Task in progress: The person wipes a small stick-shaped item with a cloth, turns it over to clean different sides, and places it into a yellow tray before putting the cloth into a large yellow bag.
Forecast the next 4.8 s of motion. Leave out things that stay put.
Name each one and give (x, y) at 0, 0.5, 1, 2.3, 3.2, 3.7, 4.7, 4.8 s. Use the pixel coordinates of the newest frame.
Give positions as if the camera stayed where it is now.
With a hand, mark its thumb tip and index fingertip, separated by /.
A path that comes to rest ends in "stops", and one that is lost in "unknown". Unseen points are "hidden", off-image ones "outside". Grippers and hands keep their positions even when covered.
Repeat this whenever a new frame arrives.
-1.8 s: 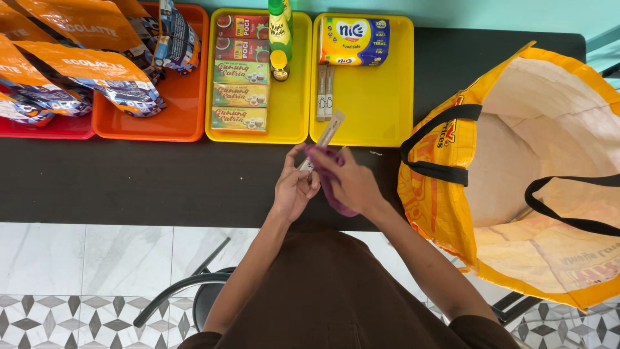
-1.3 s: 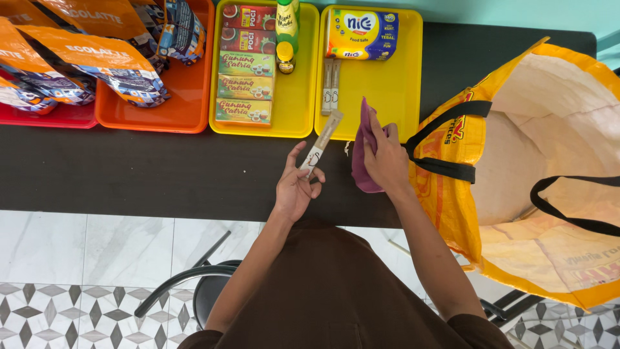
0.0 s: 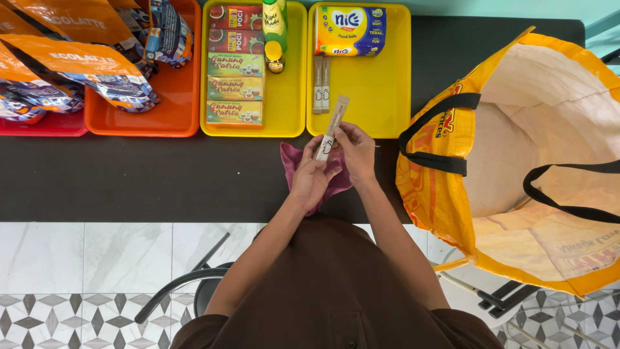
purple cloth: (329, 180) (329, 180) (329, 180) (329, 180) (329, 180) (328, 185) (304, 170) (312, 173)
brown and white stick sachet: (331, 130) (348, 105) (344, 95) (335, 92) (335, 84) stops
left hand: (323, 162)/(321, 137) (336, 160)/(336, 141) (342, 152)/(343, 127) (343, 153)/(341, 133) (339, 170)/(339, 153) (322, 180)/(323, 171) (264, 154)/(253, 144) (277, 157)/(268, 141)
right hand: (338, 130)/(336, 124) (349, 106)/(348, 104) (343, 104)/(343, 102) (334, 102)/(336, 101) (347, 136)/(348, 131) (333, 196)/(345, 169) (342, 181)/(343, 173) (345, 171)/(343, 163)

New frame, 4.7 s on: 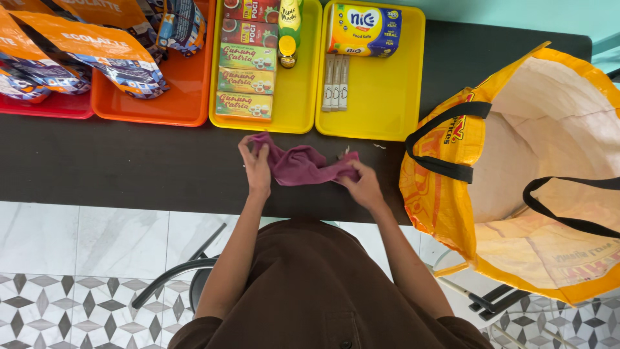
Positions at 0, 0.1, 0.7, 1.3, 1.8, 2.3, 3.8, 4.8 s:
purple cloth: (303, 166) (312, 170) (316, 151) (303, 157) (309, 158) (314, 166) (318, 183) (327, 180)
left hand: (265, 147)/(254, 137) (278, 151)/(270, 135) (299, 173)/(312, 142) (292, 158)/(302, 138) (294, 152)/(284, 147) (300, 163)/(288, 157) (291, 170)/(309, 168) (307, 140)/(313, 142)
right hand: (339, 179)/(341, 171) (344, 169)/(342, 162) (321, 183)/(313, 159) (313, 185)/(319, 169) (294, 196)/(312, 192) (315, 182)/(327, 166) (333, 183)/(336, 175) (343, 163)/(351, 167)

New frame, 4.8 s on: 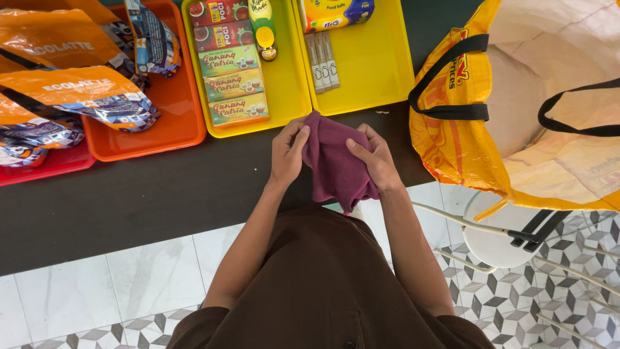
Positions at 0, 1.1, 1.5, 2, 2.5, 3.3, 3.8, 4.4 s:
purple cloth: (336, 163) (531, 124) (512, 152) (463, 157) (461, 160) (457, 160) (475, 142) (511, 121)
brown and white stick sachet: hidden (542, 138) (542, 138) hidden hidden (474, 140) (455, 122) (469, 94)
left hand: (307, 129)/(312, 130) (521, 91)/(513, 82) (524, 117)/(509, 113) (470, 132)/(459, 121) (450, 135)/(439, 110) (440, 136)/(428, 112) (451, 118)/(444, 118) (490, 96)/(495, 98)
right hand: (348, 141)/(357, 143) (548, 129)/(523, 125) (542, 135)/(534, 130) (490, 137)/(514, 132) (486, 137)/(489, 141) (475, 139)/(491, 131) (483, 115)/(488, 108) (514, 112)/(539, 97)

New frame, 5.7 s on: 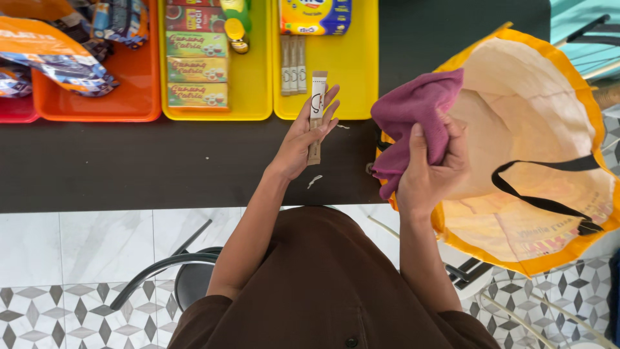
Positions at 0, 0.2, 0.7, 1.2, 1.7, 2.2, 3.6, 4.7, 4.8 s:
purple cloth: (412, 118) (393, 122) (335, 144) (317, 154) (305, 143) (295, 137) (303, 145) stops
brown and white stick sachet: (316, 117) (301, 123) (288, 122) (292, 126) (294, 120) (285, 118) (299, 143) hidden hidden
left hand: (328, 129)/(326, 87) (313, 132)/(311, 90) (297, 135)/(294, 94) (300, 133)/(303, 97) (282, 115)/(303, 97) (267, 112)/(287, 94) (298, 141)/(311, 128) (294, 148)/(309, 132) (296, 147)/(309, 135)
right hand: (418, 125)/(432, 114) (386, 132)/(395, 121) (346, 136)/(352, 124) (315, 136)/(322, 122) (289, 159)/(294, 131) (285, 156)/(284, 125) (302, 128)/(312, 110) (302, 109)/(297, 110) (304, 106)/(297, 110)

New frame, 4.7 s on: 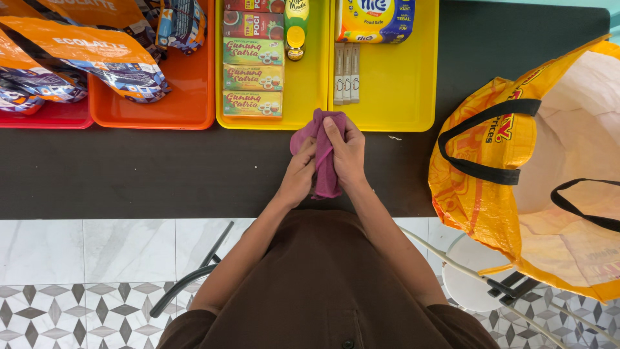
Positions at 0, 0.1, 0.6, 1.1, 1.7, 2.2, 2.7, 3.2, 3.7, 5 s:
purple cloth: (324, 153) (325, 153) (328, 149) (334, 144) (331, 151) (332, 156) (334, 154) stops
brown and white stick sachet: hidden hidden (319, 153) (314, 146) (308, 151) (306, 155) (310, 152) (309, 148) (313, 143) (313, 149)
left hand: (318, 158)/(333, 143) (320, 158)/(333, 146) (318, 154)/(323, 131) (311, 144)/(315, 122) (309, 148)/(314, 122) (305, 152)/(313, 126) (308, 158)/(317, 124) (304, 163)/(315, 122) (307, 161)/(320, 118) (306, 169)/(320, 119)
right hand: (330, 120)/(323, 121) (331, 117)/(322, 120) (344, 113)/(326, 117) (340, 132)/(346, 113) (326, 146)/(317, 124) (321, 156)/(317, 133) (324, 152)/(322, 127) (320, 148)/(318, 128) (321, 135)/(322, 120) (320, 130)/(319, 116)

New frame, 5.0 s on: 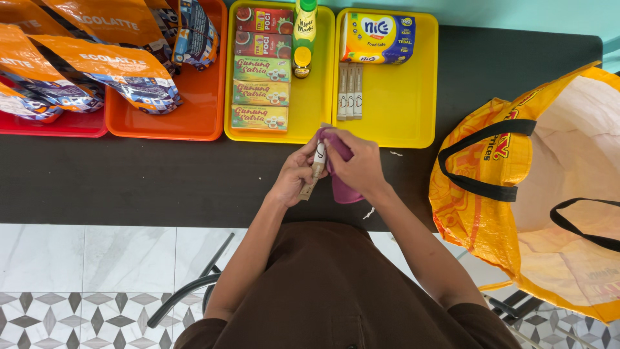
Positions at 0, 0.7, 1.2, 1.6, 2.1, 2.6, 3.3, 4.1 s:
left hand: (310, 181)/(325, 134) (310, 178)/(325, 130) (311, 178)/(326, 130) (309, 178)/(324, 131) (309, 178)/(322, 132) (309, 176)/(323, 129) (317, 163)/(325, 131) (319, 164)/(326, 133)

